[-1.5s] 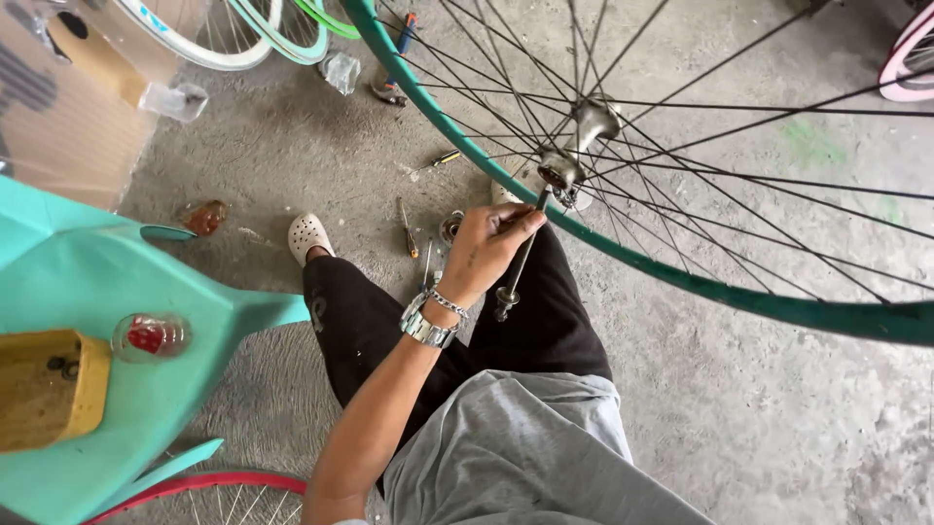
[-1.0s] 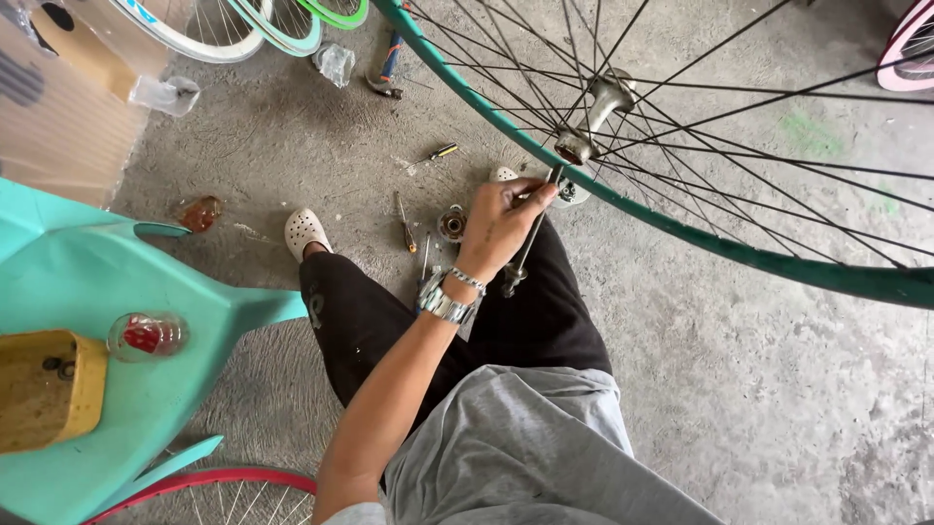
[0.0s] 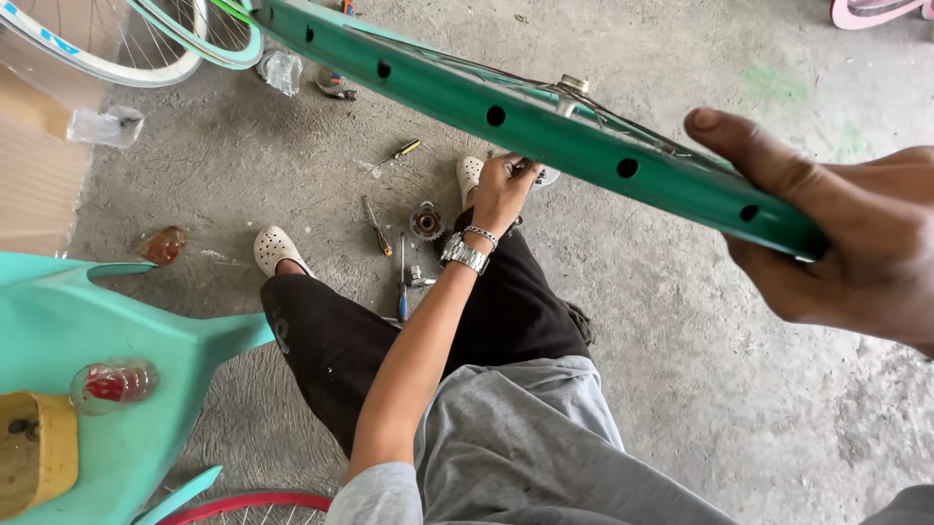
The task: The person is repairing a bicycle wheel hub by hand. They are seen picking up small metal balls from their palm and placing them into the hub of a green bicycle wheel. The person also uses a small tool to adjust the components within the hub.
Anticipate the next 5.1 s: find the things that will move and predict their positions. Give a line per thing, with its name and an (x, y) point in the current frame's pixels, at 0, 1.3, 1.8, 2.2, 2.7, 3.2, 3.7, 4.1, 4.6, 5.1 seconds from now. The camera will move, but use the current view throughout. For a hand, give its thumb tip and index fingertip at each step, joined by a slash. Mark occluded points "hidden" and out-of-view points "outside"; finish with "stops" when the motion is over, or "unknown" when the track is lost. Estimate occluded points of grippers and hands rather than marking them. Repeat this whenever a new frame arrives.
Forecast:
teal bicycle wheel: (569, 117) (533, 172) (516, 209) (514, 223) (517, 229) (528, 220) (526, 230) (508, 232) (494, 235) (485, 235)
metal hub axle: hidden (514, 204) (515, 187) (511, 190) (543, 185) (543, 185) (543, 213) (490, 226) stops
left hand: (542, 162)/(543, 176) (516, 194)/(517, 194) (512, 237)/(501, 231) (505, 238)/(496, 227) (274, 319)/(321, 319) (374, 337)/(369, 343) (372, 373)/(374, 373) (340, 366)/(353, 379) (424, 206)/(439, 220) (391, 215)/(436, 184)
right hand: (743, 216)/(705, 113) (644, 264)/(606, 230) (617, 297)/(569, 264) (602, 320)/(541, 317) (565, 441)/(533, 394) (492, 433)/(465, 392) (554, 229)/(544, 196) (514, 239)/(504, 193) (505, 238)/(494, 208) (462, 258)/(457, 243)

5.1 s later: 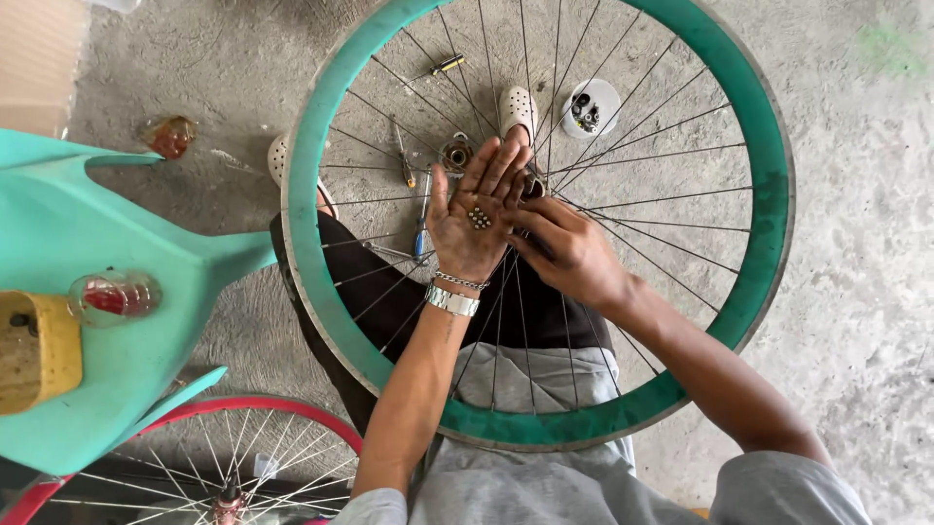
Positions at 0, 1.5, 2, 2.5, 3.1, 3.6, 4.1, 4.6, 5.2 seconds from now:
left hand: (433, 167)/(494, 138) (406, 176)/(483, 131) (412, 173)/(481, 127) (414, 176)/(479, 139) (406, 174)/(485, 123) (428, 175)/(492, 142) (423, 172)/(481, 147) (424, 174)/(482, 147) (406, 178)/(467, 121)
right hand: (510, 236)/(508, 217) (486, 228)/(483, 206) (485, 229)/(486, 215) (531, 198)/(531, 187) (497, 232)/(486, 213) (493, 234)/(492, 222) (530, 201)/(527, 195) (548, 207)/(531, 198) (482, 232)/(485, 221)

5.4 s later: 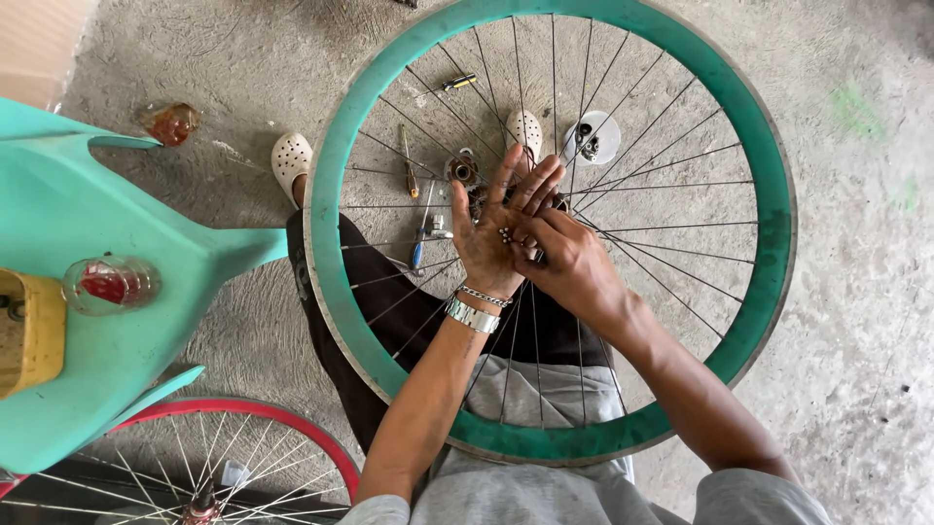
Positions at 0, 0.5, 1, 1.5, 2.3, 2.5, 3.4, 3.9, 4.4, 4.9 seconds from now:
left hand: (447, 187)/(515, 146) (445, 191)/(512, 155) (444, 185)/(504, 155) (446, 182)/(507, 156) (447, 182)/(506, 156) (443, 183)/(508, 151) (439, 187)/(501, 156) (438, 183)/(499, 156) (439, 189)/(511, 149) (457, 190)/(536, 157)
right hand: (512, 250)/(521, 234) (530, 257)/(530, 237) (567, 210)/(563, 200) (574, 228)/(560, 220) (587, 225)/(571, 202) (573, 233)/(562, 217) (577, 219)/(584, 210) (576, 224)/(566, 218) (554, 242)/(539, 226) (519, 249)/(522, 239)

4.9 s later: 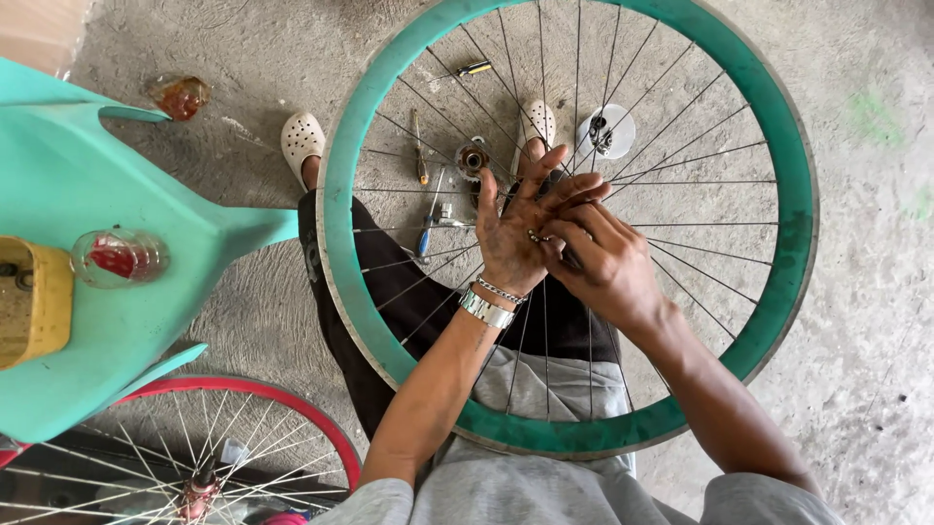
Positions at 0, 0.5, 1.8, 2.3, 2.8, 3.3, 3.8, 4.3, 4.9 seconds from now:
small steel ball bearings: (534, 235) (512, 221) (523, 228) (549, 243) (517, 225) (505, 219) (510, 220) (536, 236) (512, 223)
left hand: (478, 177)/(561, 147) (457, 170)/(526, 144) (461, 173)/(538, 135) (496, 186)/(580, 160) (457, 170)/(531, 141) (444, 171)/(511, 140) (453, 170)/(522, 144) (472, 177)/(548, 142) (458, 171)/(521, 149)
right hand: (539, 240)/(542, 230) (581, 197)/(583, 190) (607, 231)/(598, 218) (548, 253)/(562, 236) (604, 218)/(615, 214) (583, 208)/(581, 203) (608, 220)/(592, 203) (537, 242)/(538, 228) (597, 210)/(600, 201)

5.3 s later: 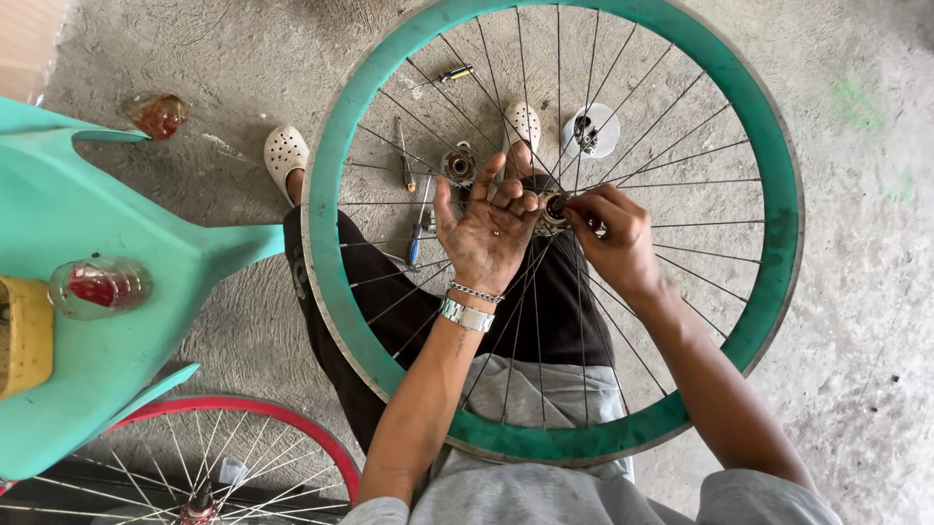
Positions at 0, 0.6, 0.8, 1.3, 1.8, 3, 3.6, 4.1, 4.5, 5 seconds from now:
teal bicycle wheel: (553, 216) (553, 216) (553, 216) (553, 216) (553, 216) (553, 216) (553, 216) (561, 216) (574, 216) (611, 224)
left hand: (436, 183)/(498, 160) (438, 183)/(500, 160) (439, 182)/(500, 160) (438, 180)/(500, 159) (440, 181)/(500, 160) (451, 191)/(526, 152) (503, 192)/(568, 183) (545, 209)/(554, 198) (569, 217)/(585, 200) (626, 223)/(651, 198)
right hand: (565, 210)/(564, 204) (573, 238)/(557, 222) (574, 237)/(560, 220) (575, 241)/(558, 223) (575, 244)/(559, 219) (513, 256)/(515, 237) (548, 260)/(554, 245) (602, 214)/(600, 200) (616, 209)/(613, 192) (668, 214)/(675, 201)

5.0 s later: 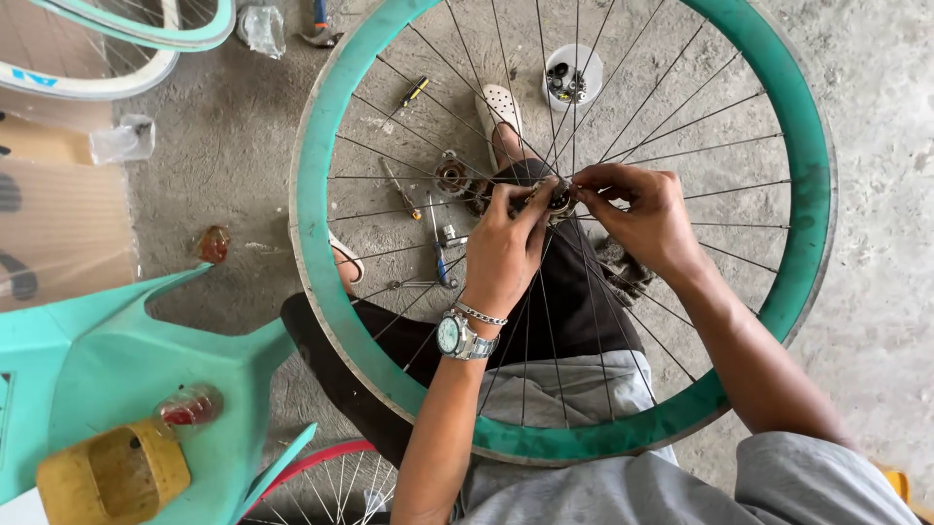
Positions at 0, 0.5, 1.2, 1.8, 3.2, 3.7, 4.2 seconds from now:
small dark cone nut: (134, 442) (134, 442) (134, 442) (134, 442) (134, 442) (136, 439) (21, 473)
left hand: (543, 217)/(555, 182) (556, 212)/(561, 177) (558, 221)/(567, 198) (553, 223)/(562, 207) (157, 438)/(156, 438) (157, 432)/(155, 440) (59, 448)/(43, 437)
right hand: (575, 195)/(574, 179) (582, 194)/(578, 188) (598, 231)/(580, 211) (612, 226)/(587, 209) unknown

